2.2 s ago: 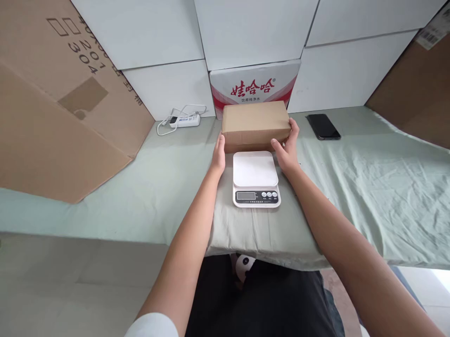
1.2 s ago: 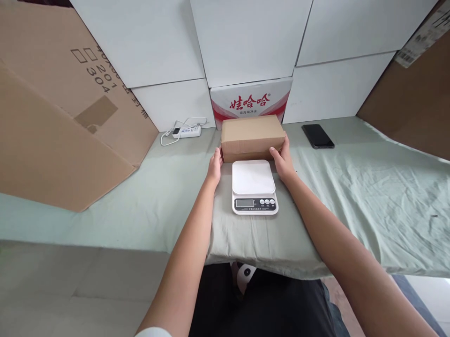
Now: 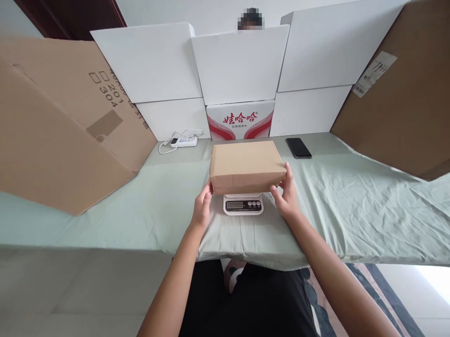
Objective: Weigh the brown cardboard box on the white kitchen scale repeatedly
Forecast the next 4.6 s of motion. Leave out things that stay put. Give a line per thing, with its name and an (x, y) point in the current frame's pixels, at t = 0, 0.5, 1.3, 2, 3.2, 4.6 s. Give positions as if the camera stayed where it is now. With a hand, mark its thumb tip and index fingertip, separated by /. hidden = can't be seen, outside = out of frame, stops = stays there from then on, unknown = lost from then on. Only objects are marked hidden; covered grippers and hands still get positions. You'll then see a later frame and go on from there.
small brown cardboard box: (247, 168) (247, 167) (248, 167) (240, 137) (243, 150) (243, 143)
left hand: (208, 190)/(215, 177) (206, 189)/(211, 174) (208, 190)/(214, 176) (209, 153)/(215, 148) (199, 154)/(200, 149) (206, 165)/(212, 154)
right hand: (268, 187)/(285, 162) (271, 187)/(287, 162) (272, 187)/(286, 163) (262, 152)/(271, 130) (263, 158)/(276, 141) (267, 163)/(279, 139)

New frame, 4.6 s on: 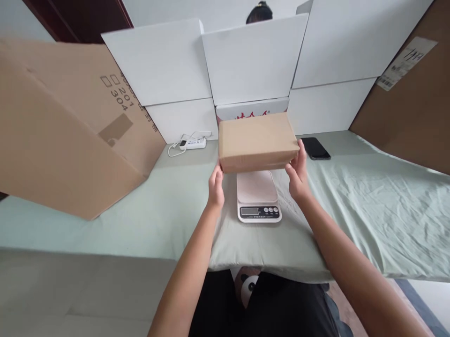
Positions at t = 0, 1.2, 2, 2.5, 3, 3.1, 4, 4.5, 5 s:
small brown cardboard box: (257, 143) (260, 171) (262, 170) (267, 143) (259, 144) (256, 149) (258, 142) (265, 165) (262, 170)
left hand: (219, 168)/(224, 156) (208, 201)/(208, 177) (223, 202)/(221, 180) (223, 166)/(222, 145) (231, 159)/(230, 153) (230, 161)/(230, 156) (229, 158)/(231, 150) (228, 197)/(229, 176) (228, 194)/(228, 176)
right hand: (286, 165)/(297, 139) (311, 188)/(322, 164) (297, 194)/(310, 167) (301, 163)/(323, 127) (278, 157)/(286, 139) unknown

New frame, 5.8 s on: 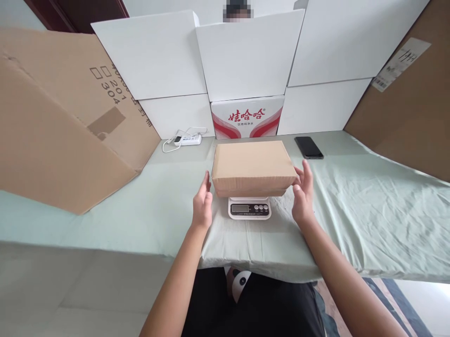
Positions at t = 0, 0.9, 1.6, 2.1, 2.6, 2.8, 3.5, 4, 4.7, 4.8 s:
small brown cardboard box: (254, 168) (249, 141) (250, 151) (250, 150) (249, 149) (250, 140) (251, 169) stops
left hand: (208, 190)/(208, 172) (217, 150)/(221, 144) (221, 157)/(222, 153) (213, 157)/(215, 155) (219, 156)/(226, 154) (214, 158)/(220, 150) (212, 192)/(219, 175) (212, 191)/(219, 174) (205, 191)/(210, 173) (205, 191)/(210, 174)
right hand: (293, 185)/(301, 161) (267, 156)/(283, 132) (268, 157)/(277, 141) (279, 156)/(287, 144) (267, 159)/(277, 140) (272, 161)/(287, 135) (273, 189)/(288, 164) (274, 188)/(288, 165) (304, 175)/(310, 160) (302, 174)/(308, 161)

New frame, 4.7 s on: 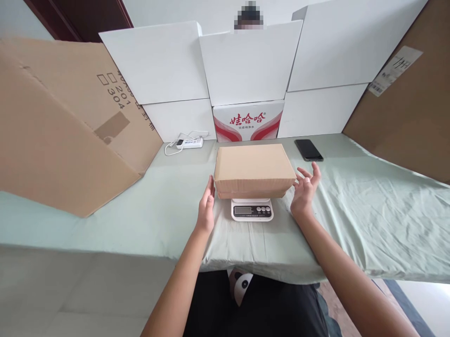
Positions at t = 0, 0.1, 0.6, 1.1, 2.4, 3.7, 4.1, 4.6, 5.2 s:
small brown cardboard box: (254, 171) (254, 171) (254, 171) (255, 169) (253, 153) (253, 153) (262, 145) (260, 171) (258, 172)
left hand: (209, 193)/(213, 176) (209, 193)/(213, 176) (208, 194)/(210, 176) (215, 192)/(220, 174) (210, 157)/(212, 154) (223, 160)/(227, 158) (228, 167)/(231, 155) (224, 194)/(226, 175) (216, 193)/(210, 173)
right hand: (305, 177)/(310, 162) (303, 176)/(308, 163) (304, 174)/(303, 166) (288, 180)/(291, 160) unknown

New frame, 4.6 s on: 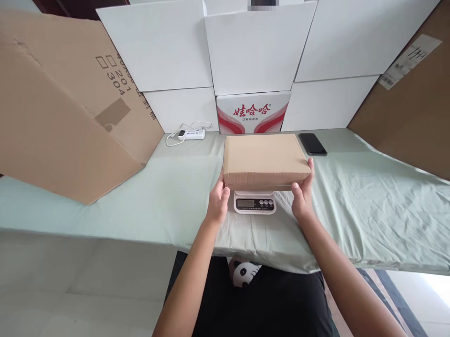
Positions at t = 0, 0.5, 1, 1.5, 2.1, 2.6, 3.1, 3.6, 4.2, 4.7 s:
small brown cardboard box: (265, 163) (262, 164) (262, 164) (262, 163) (260, 139) (257, 144) stops
left hand: (229, 184)/(231, 166) (221, 183)/(214, 164) (214, 182)/(213, 167) (225, 184)/(226, 166) (229, 147)/(231, 140) unknown
right hand: (291, 183)/(306, 157) (302, 179)/(316, 156) (302, 178)/(303, 158) (296, 180)/(300, 157) (277, 153)/(291, 133) (273, 156)/(285, 139) (270, 156)/(280, 139) (270, 157)/(279, 138) (269, 157)/(276, 139) (272, 157)/(281, 138)

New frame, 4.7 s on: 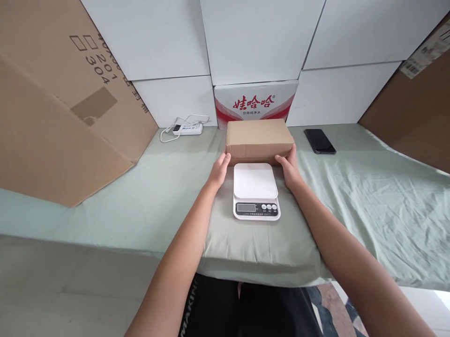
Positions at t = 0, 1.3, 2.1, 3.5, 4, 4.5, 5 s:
small brown cardboard box: (259, 141) (265, 163) (265, 162) (259, 124) (255, 140) stops
left hand: (227, 150)/(230, 144) (222, 190)/(225, 167) (212, 190)/(214, 166) (220, 143)/(223, 128) (227, 149)/(228, 140) (226, 149)/(225, 140) (224, 148)/(230, 145)
right hand: (275, 156)/(285, 135) (290, 190)/(304, 161) (301, 186)/(318, 160) (295, 146)/(302, 113) (279, 150)/(284, 130) (279, 152)/(289, 131) (277, 154)/(289, 132)

